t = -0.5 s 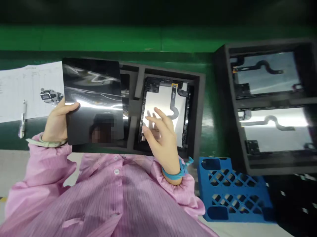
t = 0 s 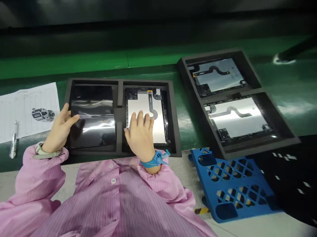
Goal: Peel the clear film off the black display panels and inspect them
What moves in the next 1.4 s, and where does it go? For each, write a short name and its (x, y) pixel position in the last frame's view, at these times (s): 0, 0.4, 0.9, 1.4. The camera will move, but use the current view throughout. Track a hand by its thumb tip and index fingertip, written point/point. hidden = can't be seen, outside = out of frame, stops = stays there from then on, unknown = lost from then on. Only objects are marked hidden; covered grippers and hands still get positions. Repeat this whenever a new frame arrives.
black display panel with clear film: (146, 117) (147, 118) (168, 96) (109, 115)
left hand: (79, 114)/(71, 103) (87, 127)/(78, 108) (89, 114)/(100, 100) (100, 120)/(102, 117)
right hand: (125, 129)/(134, 113) (130, 129)/(132, 111) (200, 129)/(210, 96) (133, 129)/(136, 108)

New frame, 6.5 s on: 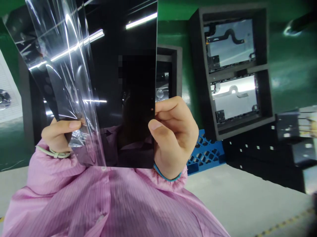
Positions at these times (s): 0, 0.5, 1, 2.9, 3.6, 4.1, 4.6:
black display panel with clear film: (102, 79) (102, 79) (88, 123) hidden hidden (78, 135) (81, 128)
right hand: (149, 120)/(146, 119) (148, 121)/(151, 112) (148, 109)/(136, 98) unknown

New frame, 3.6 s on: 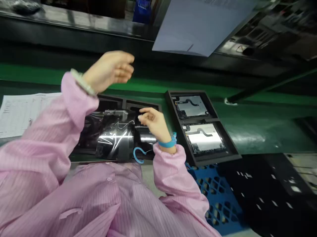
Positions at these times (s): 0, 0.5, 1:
left hand: (127, 60)/(131, 63) (107, 131)/(103, 120) (105, 137)/(104, 121)
right hand: (139, 116)/(142, 111) (137, 132)/(141, 125) (133, 133)/(135, 126)

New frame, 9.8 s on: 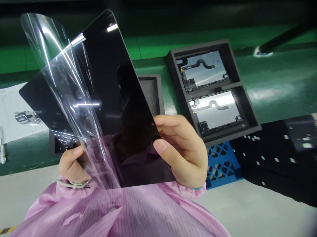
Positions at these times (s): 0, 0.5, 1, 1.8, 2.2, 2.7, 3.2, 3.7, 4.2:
black display panel with clear film: hidden (61, 125) (61, 125) (61, 125) (61, 125) (61, 125) (17, 57) outside outside
black display panel with clear film: (106, 112) (110, 124) (127, 125) (126, 122) (134, 113) (135, 115) (102, 44) (79, 31) (79, 31)
black foam two-slot tray: (151, 95) (151, 95) (151, 95) (151, 95) (151, 95) (91, 124) (75, 53) (47, 35) (47, 35)
black display panel with clear film: (203, 70) (203, 70) (203, 70) (203, 70) (203, 70) (203, 70) (203, 70) (203, 70) (202, 63)
right hand: (153, 142)/(154, 116) (142, 132)/(139, 128) (153, 141)/(159, 146) (148, 117)/(149, 111) (157, 137)/(168, 122) (141, 147)/(144, 145) (106, 85)/(109, 82) (69, 109)/(67, 104) (174, 93)/(179, 88)

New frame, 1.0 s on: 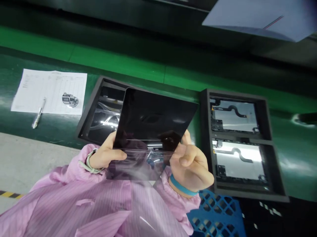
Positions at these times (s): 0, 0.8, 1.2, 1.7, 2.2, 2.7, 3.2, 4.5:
black display panel with clear film: (105, 115) (105, 115) (105, 115) (105, 115) (106, 53) (94, 27) stops
black display panel with clear film: (151, 135) (151, 132) (157, 127) (156, 129) (156, 61) (143, 46) stops
black foam two-slot tray: (134, 118) (134, 118) (134, 118) (135, 123) (136, 63) (121, 42) stops
black foam two-slot tray: (240, 140) (240, 140) (240, 140) (240, 140) (240, 140) (240, 140) (245, 137) (151, 137)
black display panel with clear film: (234, 117) (234, 117) (234, 117) (234, 117) (234, 117) (234, 117) (236, 110) (126, 130)
display panel with silver back and ribbon cable: (240, 163) (240, 163) (240, 163) (240, 163) (240, 163) (240, 163) (240, 159) (174, 143)
left hand: (125, 154)/(127, 136) (138, 130)/(137, 127) (159, 116)/(158, 112) (85, 115)/(87, 107) (80, 120)/(82, 112) (79, 119)/(80, 111) (82, 117)/(81, 107) (104, 139)/(107, 129)
right hand: (183, 159)/(184, 166) (180, 135)/(180, 130) (174, 158)/(189, 148) (153, 161)/(156, 161) (142, 94)/(145, 92) (102, 101)/(102, 96) (202, 124)/(208, 121) (136, 140)/(144, 131)

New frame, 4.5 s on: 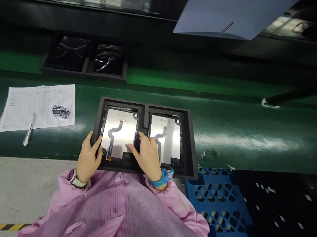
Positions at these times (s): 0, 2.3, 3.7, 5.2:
black display panel with clear film: (119, 134) (138, 134) (140, 135) (138, 128)
display panel with silver back and ribbon cable: (166, 140) (175, 132) stops
left hand: (100, 147)/(102, 136) (124, 138)/(121, 135) (123, 160)/(129, 149) unknown
right hand: (131, 143)/(137, 133) (149, 136)/(147, 128) (148, 157)/(148, 149) (135, 143)/(177, 112)

